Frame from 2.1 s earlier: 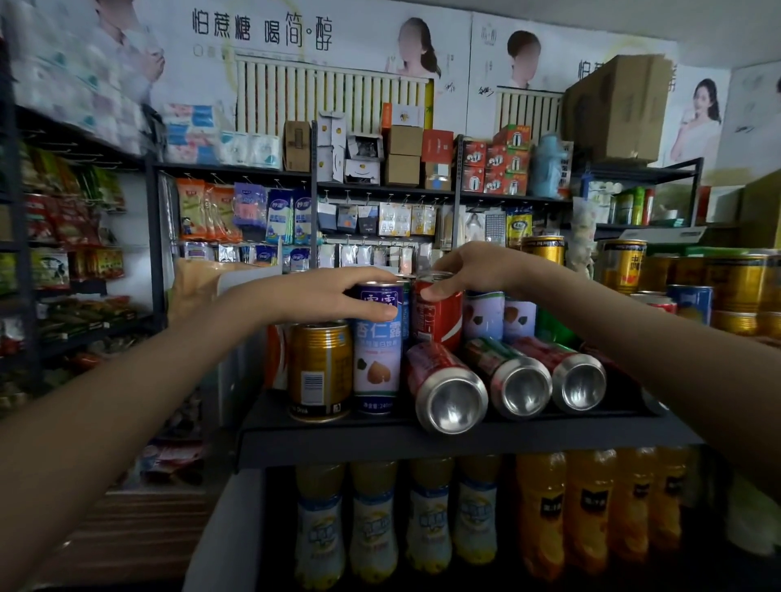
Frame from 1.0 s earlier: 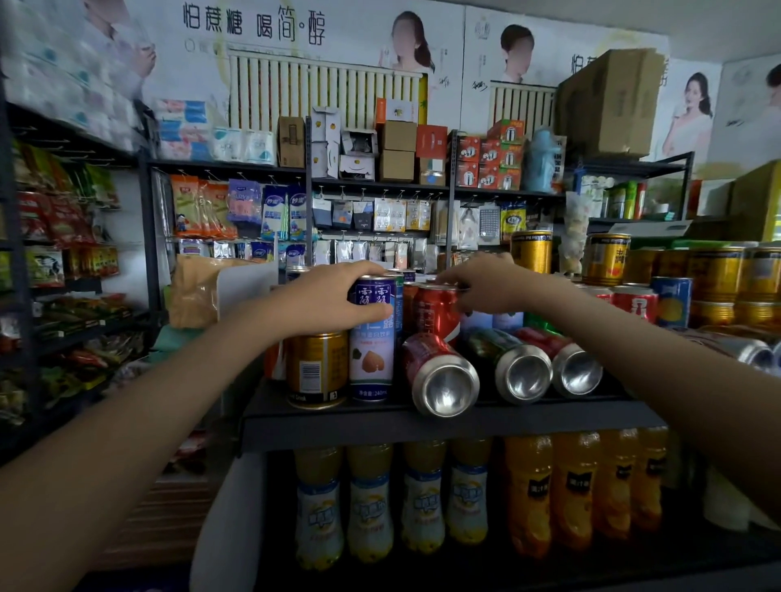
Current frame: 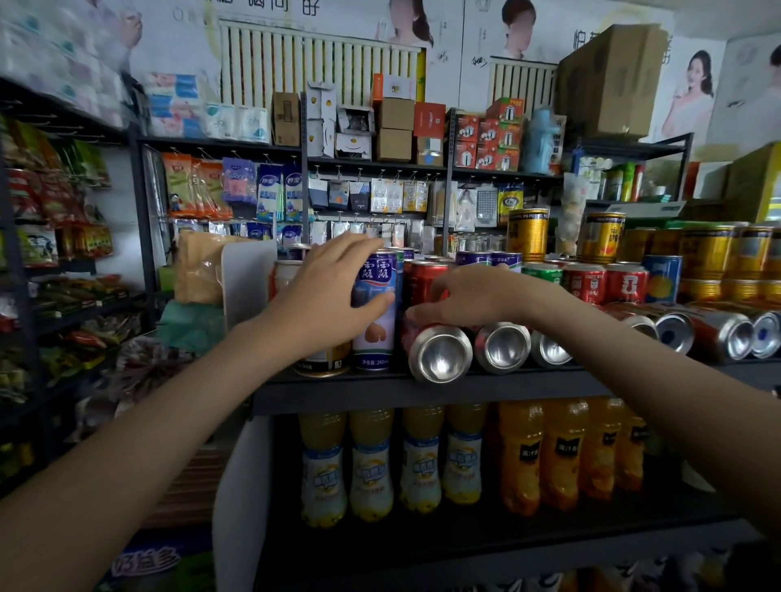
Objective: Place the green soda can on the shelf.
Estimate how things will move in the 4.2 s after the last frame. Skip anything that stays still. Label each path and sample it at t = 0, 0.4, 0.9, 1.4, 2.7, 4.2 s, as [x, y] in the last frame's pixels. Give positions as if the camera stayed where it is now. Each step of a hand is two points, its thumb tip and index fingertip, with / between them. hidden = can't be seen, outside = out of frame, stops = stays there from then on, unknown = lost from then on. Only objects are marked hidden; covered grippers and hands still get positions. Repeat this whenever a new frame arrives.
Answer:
red Coca-Cola can: [434, 344] [421, 342] [435, 341] [459, 345] [447, 310] [436, 323]
left hand: [393, 289]/[383, 231] [384, 317]/[381, 258] [414, 319]/[404, 336] [473, 304]/[453, 343] [474, 339]/[427, 284] [494, 282]/[479, 253]
right hand: [401, 304]/[437, 309] [404, 395]/[418, 310] [438, 371]/[453, 324] [465, 378]/[482, 324] [463, 313]/[464, 259] [505, 314]/[488, 302]

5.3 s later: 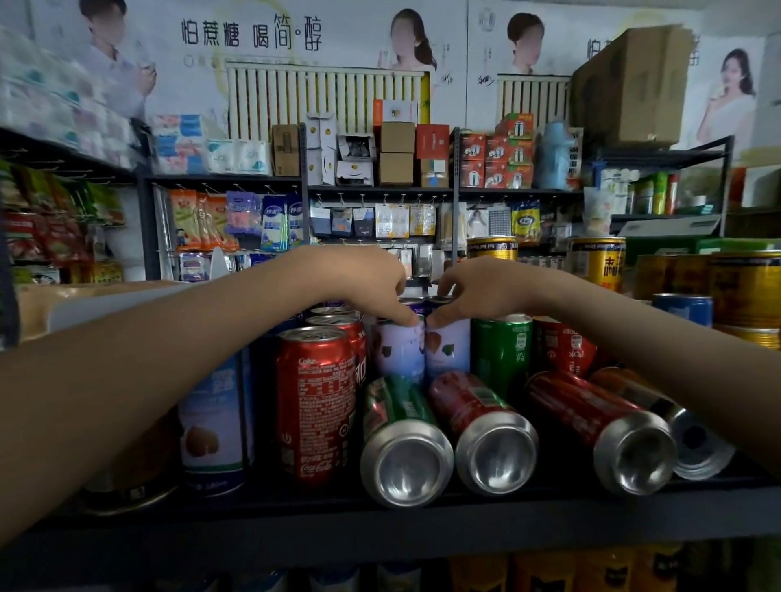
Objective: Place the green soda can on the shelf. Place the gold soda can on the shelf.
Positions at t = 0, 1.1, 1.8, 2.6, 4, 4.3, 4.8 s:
blue almond drink can: [448, 342] [441, 156] [461, 264] [454, 339] stops
blue almond drink can: [399, 347] [399, 347] [399, 347] [403, 340] [405, 200] [399, 250] [383, 254]
left hand: [420, 318]/[387, 299] [418, 129]/[411, 132] [486, 252]/[460, 211] [426, 312]/[395, 303] [365, 211]/[363, 228] [356, 278]/[354, 261] [348, 317]/[346, 303]
right hand: [421, 319]/[443, 297] [491, 184]/[482, 193] [447, 218]/[452, 216] [434, 309]/[445, 291] [442, 171]/[440, 180] [404, 208]/[400, 199] [381, 209]/[381, 198]

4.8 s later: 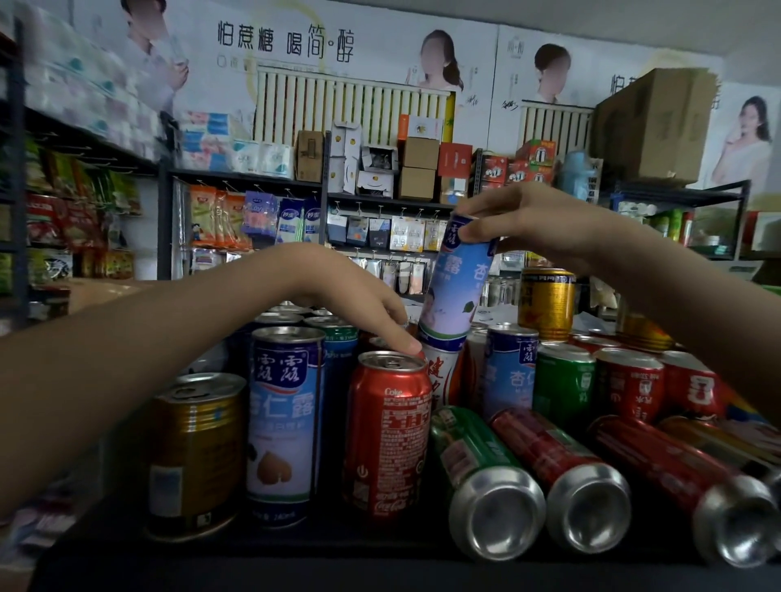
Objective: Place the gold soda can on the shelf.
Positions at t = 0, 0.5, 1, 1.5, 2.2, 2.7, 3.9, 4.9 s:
blue almond drink can: [458, 281] [456, 332] [454, 370] stops
orange and white soda can: [476, 360] hidden hidden hidden hidden hidden [497, 181] [492, 274]
left hand: [418, 343]/[404, 325] [413, 352]/[401, 337] [419, 347]/[398, 327] [456, 326]/[437, 308] [459, 339]/[444, 337] [446, 339]/[442, 334] [534, 143]/[506, 169] [494, 321]/[470, 321]
right hand: [458, 235]/[452, 222] [441, 285]/[445, 256] [433, 349]/[445, 312] [484, 294]/[478, 297] [461, 325]/[476, 329] [481, 350]/[489, 348] [541, 197]/[550, 165] [495, 240]/[501, 239]

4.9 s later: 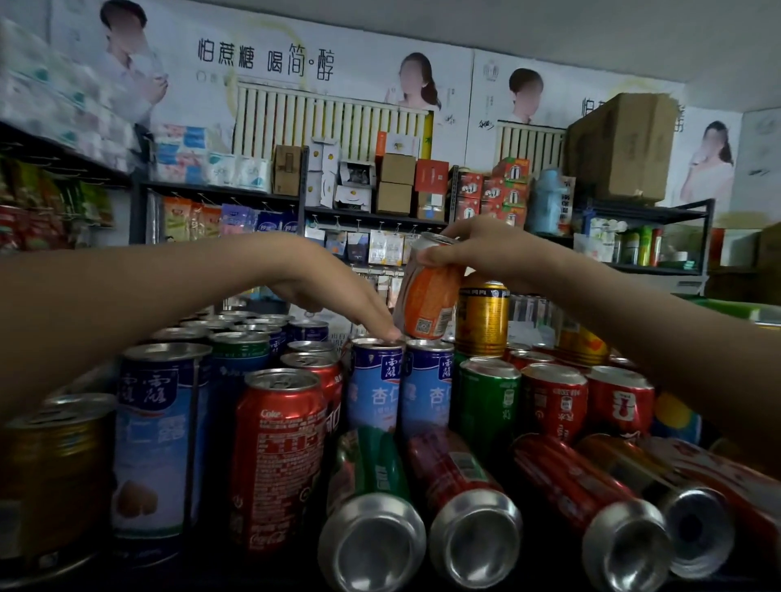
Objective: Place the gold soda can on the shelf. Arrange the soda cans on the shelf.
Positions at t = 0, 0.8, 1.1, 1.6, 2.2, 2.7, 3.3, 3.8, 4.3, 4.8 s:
orange and white soda can: [430, 288] [428, 332] [430, 338] hidden hidden hidden hidden hidden hidden hidden
red Coca-Cola can: [461, 500] [461, 500] [461, 500] [461, 500] [461, 500] [461, 500] [480, 502] [486, 436] [480, 462] [487, 458]
green Sprite can: [370, 504] [370, 504] [370, 504] [370, 504] [370, 504] [370, 504] [400, 487] [425, 478] [406, 493] [387, 473]
left hand: [405, 338]/[396, 337] [381, 357]/[384, 356] [378, 352]/[382, 354] [384, 354]/[379, 355] [391, 337]/[385, 326] [439, 372]/[428, 318] [415, 469]/[372, 443] [432, 490]/[416, 432] [447, 504]/[386, 422] [409, 515]/[356, 424]
right hand: [417, 254]/[431, 253] [412, 338]/[417, 325] [414, 350]/[415, 345] [412, 360]/[419, 358] [405, 288]/[430, 302] [418, 418]/[442, 402] [409, 468]/[447, 440] [460, 449]/[503, 375] [454, 503]/[516, 385] [452, 489]/[521, 373]

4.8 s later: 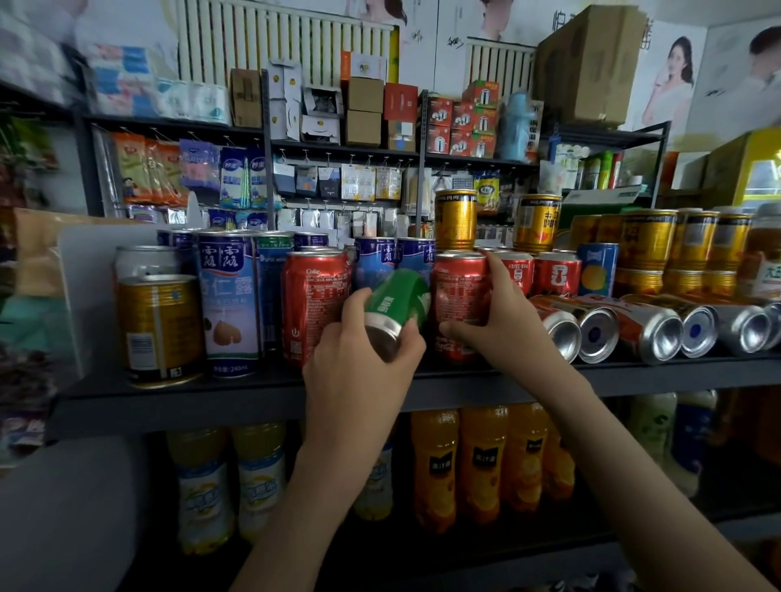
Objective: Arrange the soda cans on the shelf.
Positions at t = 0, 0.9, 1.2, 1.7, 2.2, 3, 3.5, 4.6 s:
green Sprite can: [394, 311] [411, 282] [414, 287] [409, 300] [410, 296] [399, 315] stops
gold Red Bull can: [455, 220] [455, 220] [455, 220] [455, 220] [455, 220] [455, 220] [474, 219] [479, 194]
left hand: [414, 316]/[373, 274] [438, 323]/[378, 265] [438, 334]/[384, 268] [423, 329]/[397, 257] [421, 335]/[403, 261] [465, 208]/[443, 191] [440, 204]/[419, 192] [489, 184]/[463, 179]
right hand: [438, 324]/[484, 246] [402, 242]/[412, 228] [403, 270]/[417, 223] [399, 274]/[401, 228] [452, 296]/[451, 249] [480, 192]/[491, 157] [442, 206]/[459, 201] [462, 220]/[458, 211]

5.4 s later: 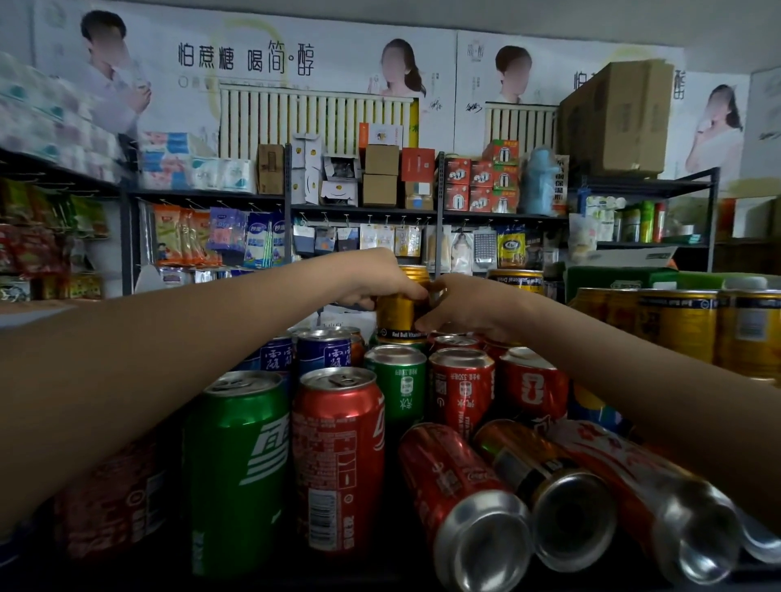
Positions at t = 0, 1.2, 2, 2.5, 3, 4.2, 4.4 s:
green Sprite can: [397, 385] [398, 387] [424, 241] [391, 277] [393, 373] [396, 390] [396, 390]
red Coca-Cola can: [461, 388] [461, 388] [461, 388] [461, 388] [458, 387] [479, 304] [501, 247]
left hand: [429, 294]/[410, 284] [364, 355]/[365, 336] [384, 264]/[370, 294] [394, 240]/[384, 233] [422, 358]/[392, 345] [440, 351]/[426, 328] [457, 279]/[442, 263]
right hand: [418, 331]/[417, 311] [373, 385]/[415, 368] [447, 206]/[451, 219] [443, 283]/[441, 268] [452, 381]/[453, 335] [469, 272]/[487, 271] [529, 205]/[537, 223]

